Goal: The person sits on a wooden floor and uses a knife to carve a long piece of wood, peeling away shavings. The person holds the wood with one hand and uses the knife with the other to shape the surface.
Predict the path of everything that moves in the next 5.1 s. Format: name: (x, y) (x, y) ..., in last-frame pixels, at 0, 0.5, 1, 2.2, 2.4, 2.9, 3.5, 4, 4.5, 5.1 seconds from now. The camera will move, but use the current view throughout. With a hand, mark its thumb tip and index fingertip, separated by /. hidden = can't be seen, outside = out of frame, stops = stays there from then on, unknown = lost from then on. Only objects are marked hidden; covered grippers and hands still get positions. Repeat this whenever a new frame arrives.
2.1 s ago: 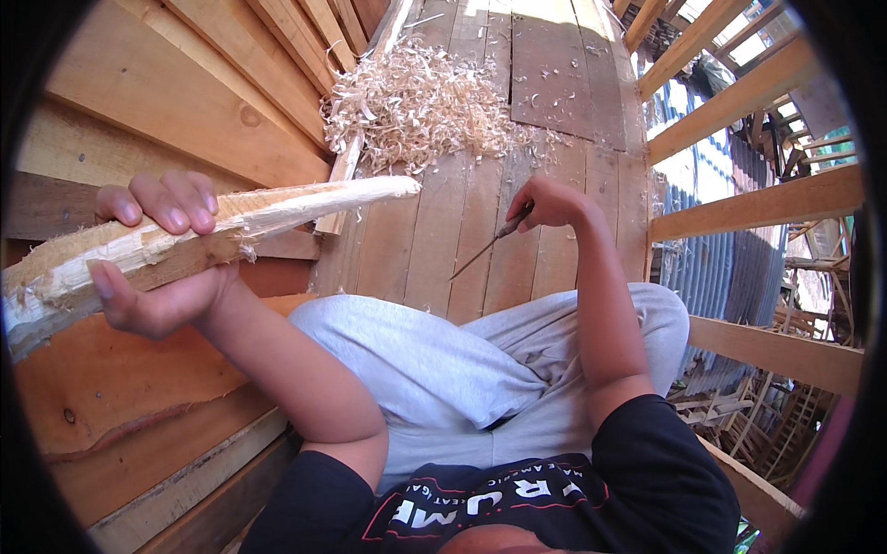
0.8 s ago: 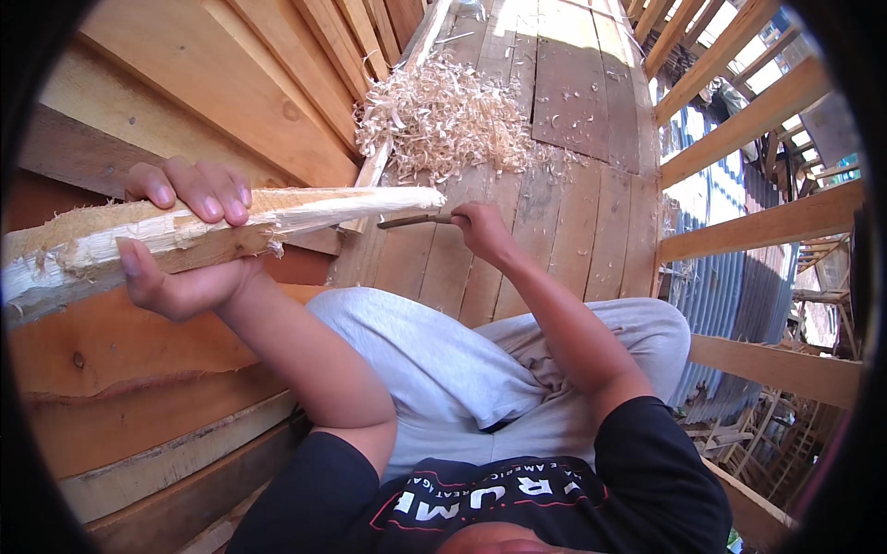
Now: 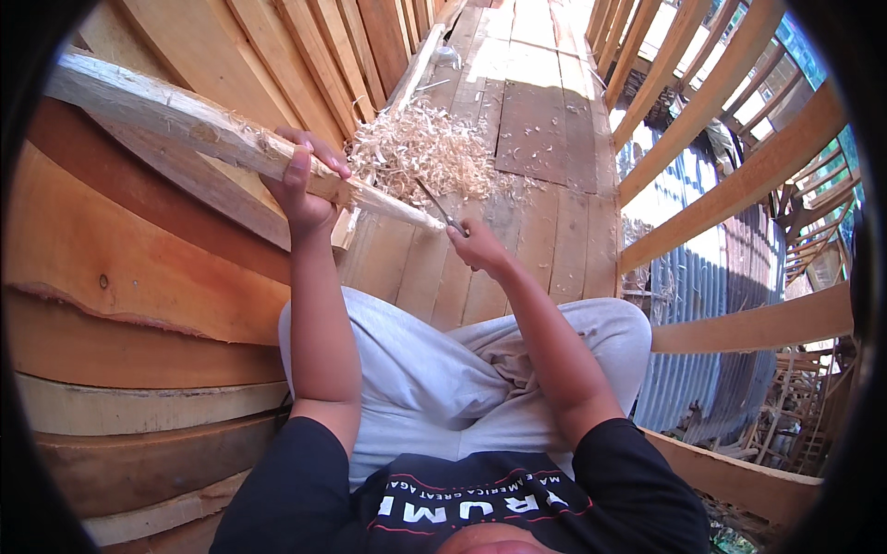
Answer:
long carved piece of wood: (247, 144) (262, 139) (291, 131) (282, 127) (283, 136) (302, 145) (297, 141) (278, 148) (270, 150) (255, 141)
knife with dark handle: (445, 213) (413, 212) (442, 225) (422, 202) (409, 211) (400, 207) (408, 203) (388, 201) (390, 199) (414, 207)
left hand: (300, 151)/(306, 144) (315, 147)/(321, 140) (338, 140)/(338, 133) (331, 135)/(323, 124) (321, 144)/(322, 131) (347, 163)/(339, 139) (338, 162)/(331, 139) (317, 164)/(311, 142) (326, 168)/(317, 147) (332, 163)/(320, 145)
right hand: (449, 230)/(453, 237) (422, 215)/(426, 243) (441, 221)/(445, 246) (441, 209)/(436, 241) (431, 205)/(428, 234) (428, 207)/(425, 234) (431, 206)/(422, 233) (415, 206)/(409, 236) (418, 202)/(414, 231) (434, 207)/(432, 230)

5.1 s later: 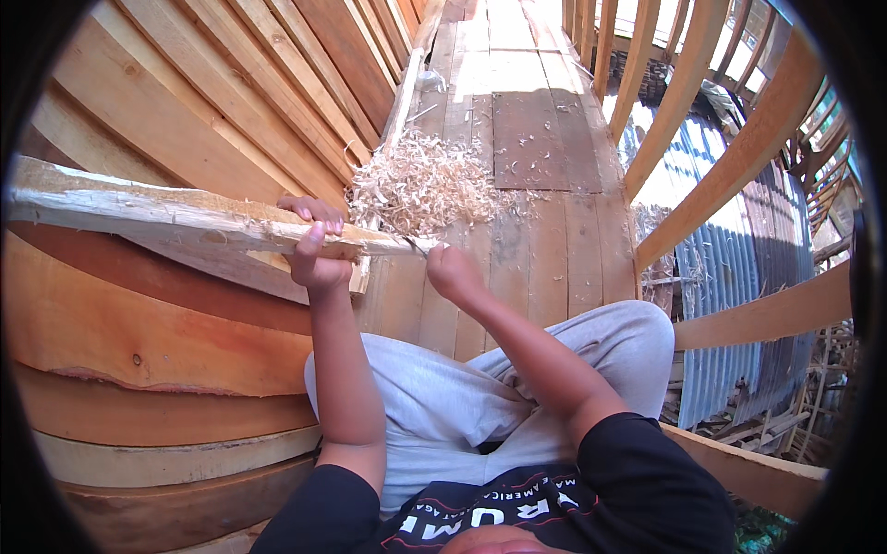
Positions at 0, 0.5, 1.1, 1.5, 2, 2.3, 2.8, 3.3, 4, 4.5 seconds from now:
long carved piece of wood: (243, 224) (235, 223) (234, 227) (240, 222) (239, 219) (241, 218) (249, 212) (257, 210) (248, 219) (246, 229)
left hand: (316, 232)/(303, 216) (311, 227)/(298, 213) (301, 231)/(291, 218) (297, 224)/(286, 211) (291, 219)/(282, 208) (302, 222)/(295, 208) (312, 216)/(303, 203) (326, 218)/(313, 202) (291, 219)/(286, 206) (272, 225)/(268, 215)

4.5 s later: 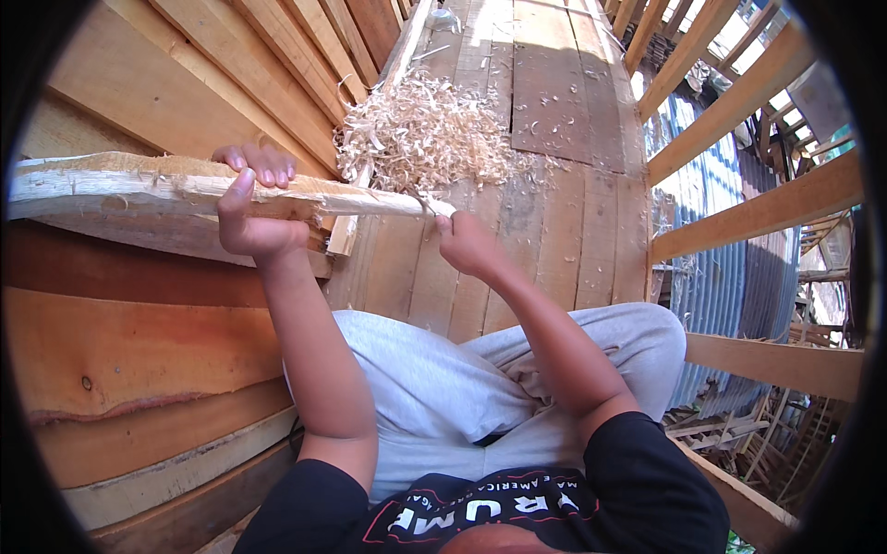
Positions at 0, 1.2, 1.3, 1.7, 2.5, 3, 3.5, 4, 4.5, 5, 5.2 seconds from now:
long carved piece of wood: (208, 187) (215, 183) (216, 174) (219, 178) (212, 188) (214, 184) (239, 172) (246, 171) (225, 185) (236, 168) (230, 168)
knife with dark handle: (428, 209) (421, 199) (437, 203) (427, 201) (415, 211) (417, 208) (411, 190) (405, 198) (385, 202) (412, 192) (426, 201)
left hand: (243, 180)/(239, 166) (258, 185)/(253, 161) (271, 178)/(262, 152) (278, 190)/(271, 161) (251, 194)/(250, 168) (254, 186)/(247, 161) (294, 188)/(278, 155) (275, 169)/(270, 146) (271, 154)/(262, 156) (268, 130)/(270, 142) (261, 131)/(262, 143)
right hand: (440, 216)/(450, 231) (433, 212)/(441, 238) (441, 217)/(449, 240) (443, 209)/(452, 234) (428, 212)/(437, 237) (428, 217)/(439, 243) (428, 206)/(434, 239) (420, 208)/(430, 239) (406, 210)/(415, 242) (424, 205)/(430, 239) (433, 211)/(444, 243)

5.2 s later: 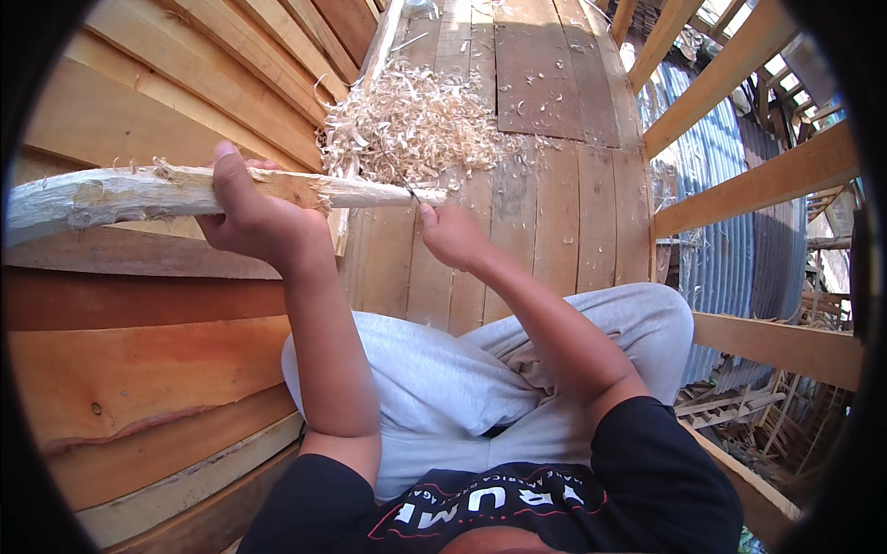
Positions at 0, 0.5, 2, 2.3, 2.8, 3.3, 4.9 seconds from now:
long carved piece of wood: (201, 191) (201, 200) (213, 168) (217, 173) (226, 173) (218, 173) (218, 181)
knife with dark handle: (413, 194) (385, 195) (432, 194) (383, 184) (409, 182) (429, 189) (427, 198)
left hand: (225, 152)/(230, 162) (212, 157)/(222, 169) (233, 146)/(261, 154) (236, 151)/(255, 149) (245, 135)/(257, 147) (228, 136)/(258, 152) (227, 148)/(246, 157)
right hand: (420, 204)/(436, 235) (404, 205)/(422, 237) (441, 207)/(450, 238) (405, 202)/(418, 233) (424, 198)/(431, 230) (434, 205)/(439, 234) (438, 208)/(452, 241)

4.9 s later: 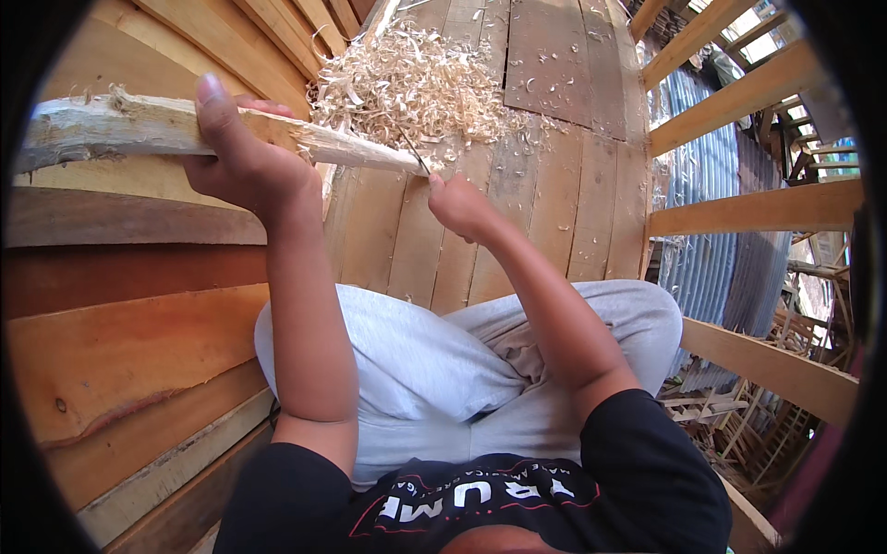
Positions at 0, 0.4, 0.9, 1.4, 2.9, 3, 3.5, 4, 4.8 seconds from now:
long carved piece of wood: (191, 129) (213, 103) (210, 111) (224, 106) (236, 93) (234, 91) (228, 88) (208, 110) (188, 131)
knife with dark handle: (423, 165) (441, 173) (437, 167) (438, 168) (447, 188) (449, 195) (450, 195) (448, 191) (445, 184)
left hand: (207, 87)/(228, 102) (231, 58)/(256, 83) (232, 71)/(251, 89) (261, 64)/(253, 75) (290, 53)/(284, 66) (281, 52)/(281, 69) (273, 53)/(274, 67) (233, 78)/(248, 89) (214, 101)/(216, 102)
right hand: (433, 177)/(444, 214) (448, 181)/(463, 205) (442, 183)/(455, 200) (447, 189)/(461, 204) (450, 204)/(459, 204) (451, 212)/(459, 209) (453, 210)/(460, 215) (468, 233)/(471, 237) (437, 197)/(445, 210)

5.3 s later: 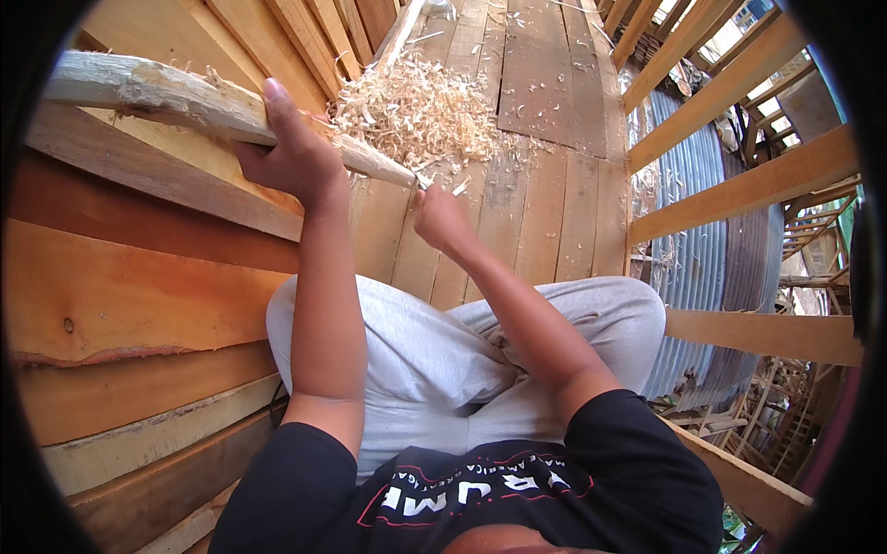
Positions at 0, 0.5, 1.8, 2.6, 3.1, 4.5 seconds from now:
long carved piece of wood: (243, 114) (254, 105) (247, 122) (235, 131) (236, 132) (242, 126)
knife with dark handle: (420, 186) (429, 187) (435, 180) (460, 178) (450, 161) (469, 175)
left hand: (277, 82)/(262, 92) (285, 69)/(270, 82) (267, 90)/(274, 103) (247, 96)/(279, 111) (247, 97)/(282, 116) (256, 94)/(278, 106)
right hand: (431, 201)/(440, 212) (435, 209)/(443, 221) (442, 191)/(444, 213) (460, 169)/(472, 195) (452, 166)/(469, 199) (469, 166)/(487, 194)

